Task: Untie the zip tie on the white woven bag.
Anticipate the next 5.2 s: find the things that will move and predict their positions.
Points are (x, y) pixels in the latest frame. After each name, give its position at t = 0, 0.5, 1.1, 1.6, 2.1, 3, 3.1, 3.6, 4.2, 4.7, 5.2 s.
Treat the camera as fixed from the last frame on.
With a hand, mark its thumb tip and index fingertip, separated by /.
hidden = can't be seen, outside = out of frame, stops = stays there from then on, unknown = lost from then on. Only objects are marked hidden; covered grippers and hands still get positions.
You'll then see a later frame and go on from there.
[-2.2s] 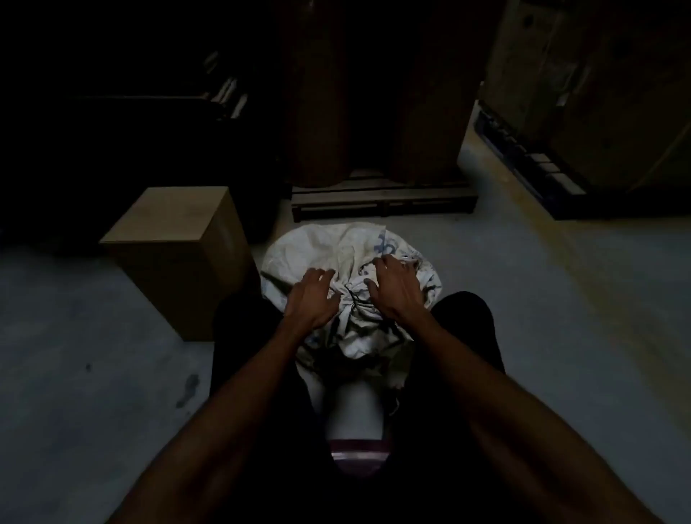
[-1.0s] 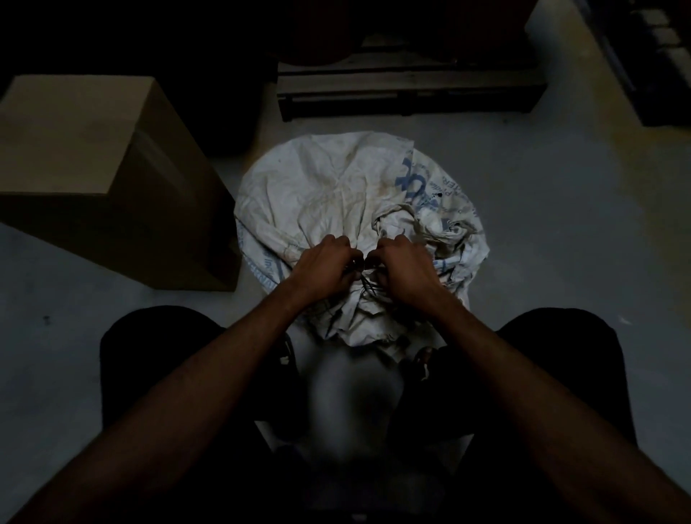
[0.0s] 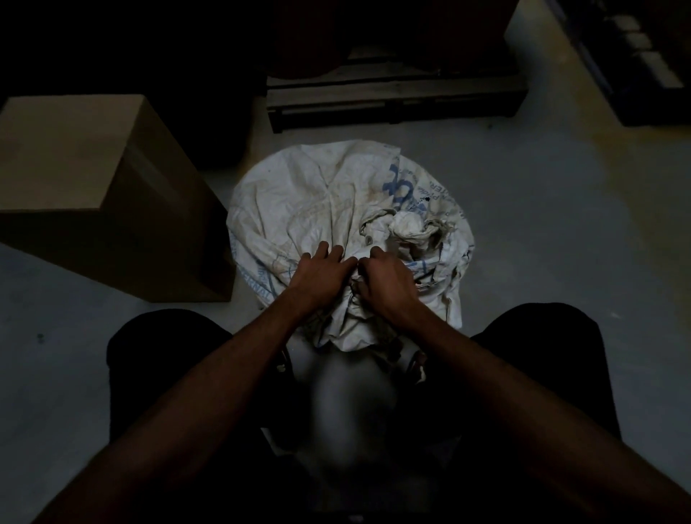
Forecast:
black zip tie: (355, 276) (355, 276) (349, 277) (350, 275) (349, 276) (350, 272) (350, 272) (352, 266) (353, 265) (356, 259) (357, 257)
right hand: (358, 278)/(364, 270) (366, 271)/(361, 264) (359, 273)/(366, 285) (350, 279)/(358, 276) (347, 276)/(359, 272) (356, 276)/(363, 270) (355, 276)/(362, 271) (355, 271)/(363, 271) (353, 268)/(363, 270) (359, 263)/(364, 263) (355, 259)/(362, 262)

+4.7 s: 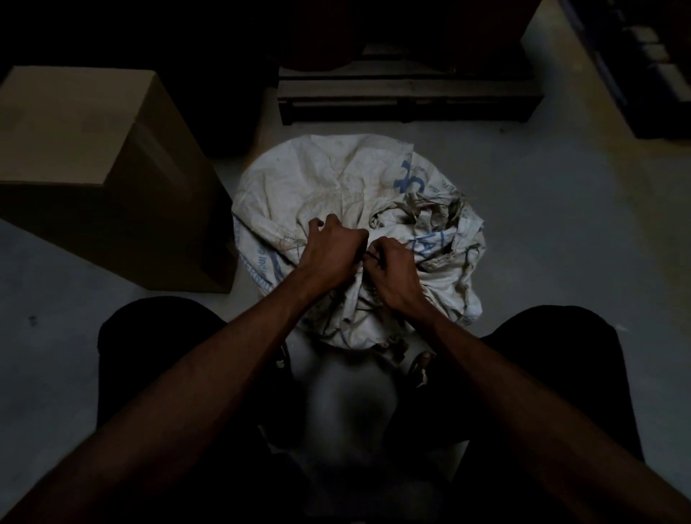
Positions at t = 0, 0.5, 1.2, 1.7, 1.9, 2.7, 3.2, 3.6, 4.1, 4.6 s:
black zip tie: (367, 254) (368, 252) (364, 249) (364, 248) (363, 248) (360, 240) (365, 233) (374, 230) (372, 224) (371, 211)
left hand: (353, 258)/(358, 248) (354, 257)/(358, 247) (351, 252)/(358, 246) (349, 248)/(356, 243) (359, 245)/(362, 242) (340, 229)/(344, 219) (353, 231)/(361, 225) (373, 233)/(375, 220) (368, 221)/(370, 218) (349, 199)/(356, 196)
right hand: (370, 258)/(374, 258) (366, 253)/(373, 257) (367, 251)/(371, 254) (367, 251)/(371, 254) (362, 247)/(370, 254) (368, 245)/(371, 249) (370, 229)/(373, 233) (380, 208)/(380, 208) (375, 203)/(373, 203) (375, 216)/(370, 216)

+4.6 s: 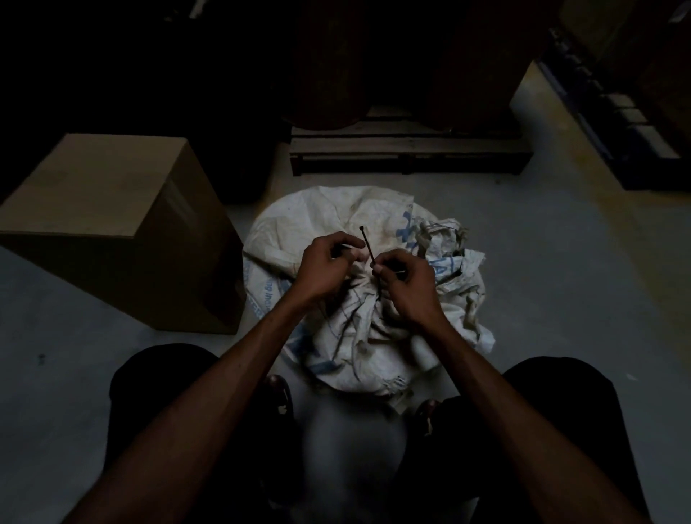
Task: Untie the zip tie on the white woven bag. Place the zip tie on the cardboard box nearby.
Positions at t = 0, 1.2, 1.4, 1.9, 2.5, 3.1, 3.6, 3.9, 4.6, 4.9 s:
black zip tie: (375, 263) (195, 211) (130, 191) (83, 200) (74, 214) (17, 194) (111, 213) (121, 209) (134, 193) (133, 193)
left hand: (355, 251)/(361, 248) (185, 220)/(189, 215) (106, 194)/(114, 192) (67, 198)/(66, 186) (79, 227)/(68, 209) (10, 198)/(4, 191) (68, 207)/(64, 197) (82, 204)/(81, 198) (105, 198)/(110, 197) (108, 200)/(110, 195)
right hand: (378, 267)/(374, 266) (196, 195)/(201, 200) (138, 183)/(141, 188) (111, 192)/(112, 192) (162, 195)/(159, 195) (48, 210)/(87, 218) (114, 193)/(120, 190) (118, 188)/(122, 179) (147, 189)/(143, 190) (137, 186)/(136, 185)

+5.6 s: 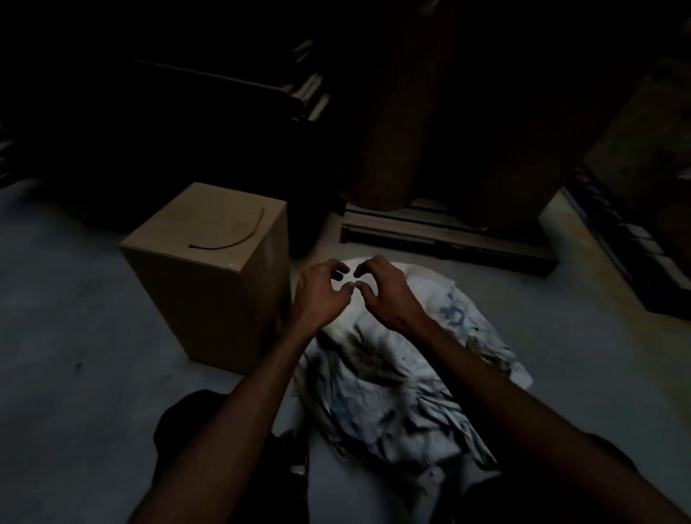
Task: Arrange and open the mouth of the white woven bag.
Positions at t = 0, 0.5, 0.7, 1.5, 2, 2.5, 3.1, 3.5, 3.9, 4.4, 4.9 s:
white woven bag: (402, 367) (402, 367) (402, 367) (399, 358) (409, 368) (410, 383) (405, 379) (403, 377) (405, 372) (416, 344) (410, 346)
left hand: (352, 285)/(348, 273) (442, 363)/(435, 350) (438, 377)/(433, 357) (440, 335)/(444, 322) (472, 382)/(460, 337) (382, 444)/(387, 397) (402, 471)/(386, 435) (382, 464)/(368, 435) (464, 379)/(411, 301) (410, 280)/(421, 180) (328, 229)/(353, 143)
right hand: (360, 282)/(358, 275) (446, 373)/(448, 357) (468, 390)/(463, 365) (442, 367)/(436, 351) (435, 405)/(423, 385) (500, 486)/(502, 423) (429, 488)/(422, 468) (469, 451)/(457, 403) (471, 350)/(469, 320) (529, 219)/(541, 197) (518, 226)/(525, 202)

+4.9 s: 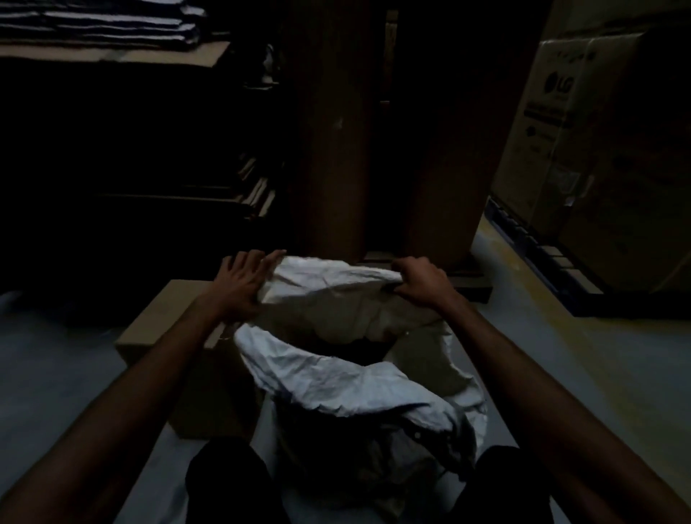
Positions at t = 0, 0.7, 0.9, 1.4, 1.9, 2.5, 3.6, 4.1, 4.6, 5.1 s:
white woven bag: (362, 384) (347, 400) (352, 407) (352, 408) (364, 401) (359, 410) (363, 412) (355, 404) (356, 420) (357, 416)
left hand: (268, 309)/(276, 251) (311, 302)/(318, 289) (322, 296)/(326, 303) (350, 309)/(343, 300) (353, 293)/(345, 296) (353, 309)/(344, 313) (354, 317)/(338, 330) (379, 341)/(391, 305) (386, 324)/(383, 323) (410, 345)/(415, 321)
right hand: (386, 289)/(391, 271) (349, 293)/(351, 275) (351, 301)/(351, 296) (359, 307)/(360, 317) (370, 298)/(373, 297) (372, 322)/(377, 314) (384, 338)/(388, 334) (400, 306)/(397, 312) (402, 363)/(419, 345) (408, 333)/(408, 335)

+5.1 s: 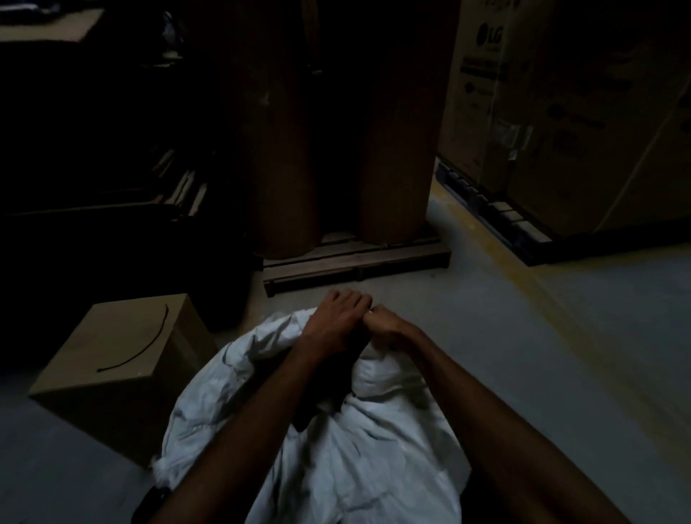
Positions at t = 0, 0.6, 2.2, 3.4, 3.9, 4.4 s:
white woven bag: (318, 421) (326, 427) (347, 408) (345, 419) (334, 409) (330, 407)
left hand: (365, 335)/(367, 308) (359, 324)/(361, 302) (376, 325)/(383, 307) (371, 337)/(371, 320) (381, 336)/(384, 307) (416, 377)/(384, 326)
right hand: (361, 322)/(364, 322) (370, 314)/(381, 322) (376, 335)/(378, 331) (368, 349)/(403, 341) (391, 323)/(389, 331) (397, 309)/(389, 312)

